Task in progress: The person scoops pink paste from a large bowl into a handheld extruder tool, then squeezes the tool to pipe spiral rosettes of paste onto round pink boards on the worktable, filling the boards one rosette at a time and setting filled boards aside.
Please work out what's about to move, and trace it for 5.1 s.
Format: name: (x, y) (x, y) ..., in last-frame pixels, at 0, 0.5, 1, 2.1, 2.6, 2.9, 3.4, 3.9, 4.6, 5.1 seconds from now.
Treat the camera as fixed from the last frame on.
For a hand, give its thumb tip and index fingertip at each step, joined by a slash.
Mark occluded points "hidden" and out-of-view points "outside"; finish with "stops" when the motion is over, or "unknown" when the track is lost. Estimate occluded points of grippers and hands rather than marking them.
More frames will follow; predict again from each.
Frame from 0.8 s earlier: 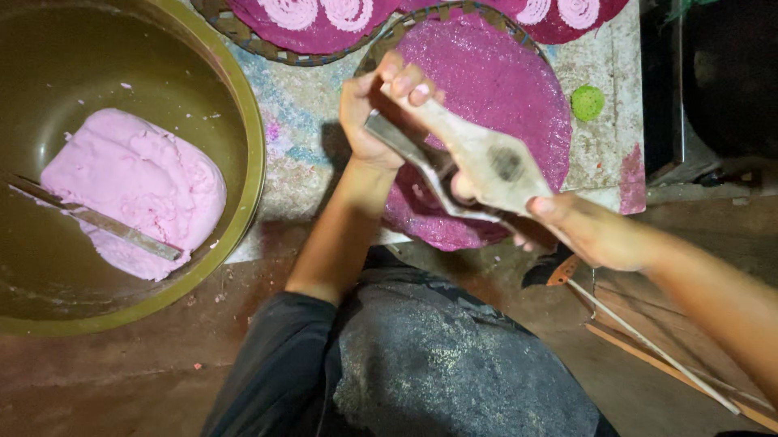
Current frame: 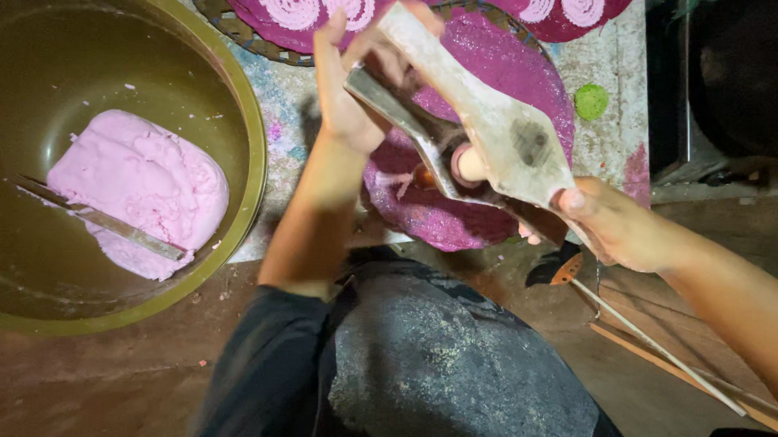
metal hand-press paste extruder: (489, 152) (529, 125) (581, 135) (470, 160) (468, 151) (464, 159) (470, 160) (466, 163) (482, 164) (516, 154)
small scrap of piped pink paste: (396, 182) (396, 182) (439, 183) hidden hidden hidden hidden hidden hidden hidden
left hand: (343, 25)/(412, 32) (408, 191)/(408, 147) (438, 183)/(447, 154) (366, 100)/(374, 75) (341, 45)/(361, 56) (322, 50)/(352, 61) (325, 45)/(359, 56) (323, 39)/(361, 54) (352, 45)/(384, 61) (444, 144)/(459, 129)
right hand: (569, 191)/(518, 217) (583, 183)/(524, 179) (618, 216)/(555, 169) (541, 181)/(508, 212) (528, 176)/(513, 212) (532, 187)/(513, 226) (537, 188)/(518, 234) (532, 191)/(518, 243) (543, 187)/(531, 238) (581, 195)/(541, 218)

